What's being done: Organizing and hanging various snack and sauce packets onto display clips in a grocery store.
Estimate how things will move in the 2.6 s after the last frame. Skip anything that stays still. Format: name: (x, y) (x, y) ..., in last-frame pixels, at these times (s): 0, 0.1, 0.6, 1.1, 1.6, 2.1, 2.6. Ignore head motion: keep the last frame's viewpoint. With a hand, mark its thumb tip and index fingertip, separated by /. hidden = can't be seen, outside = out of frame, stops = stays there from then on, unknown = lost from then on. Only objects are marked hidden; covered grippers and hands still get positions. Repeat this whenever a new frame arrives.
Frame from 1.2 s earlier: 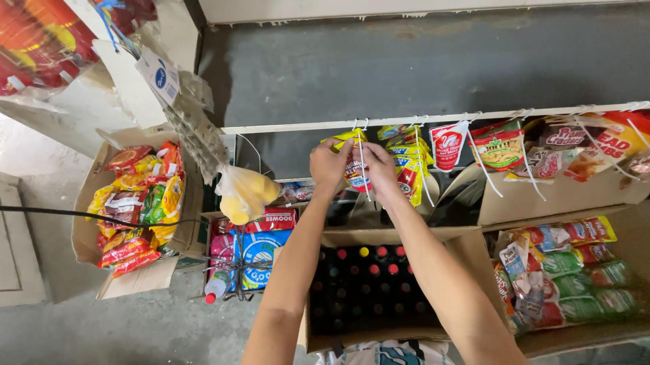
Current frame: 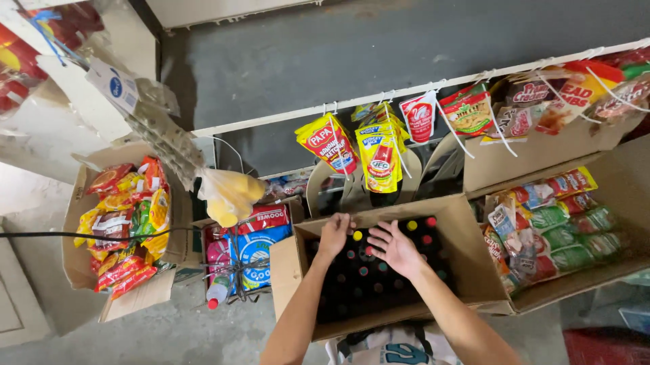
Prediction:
left hand: (348, 215)/(351, 220) (359, 223)/(362, 228) (437, 274)/(437, 274) (601, 351)/(598, 351) outside/(645, 343) (633, 285)/(627, 286) (625, 254)/(606, 241)
right hand: (397, 221)/(377, 222) (405, 234)/(387, 235) (453, 282)/(432, 278) outside/(599, 353) outside outside outside/(639, 242)

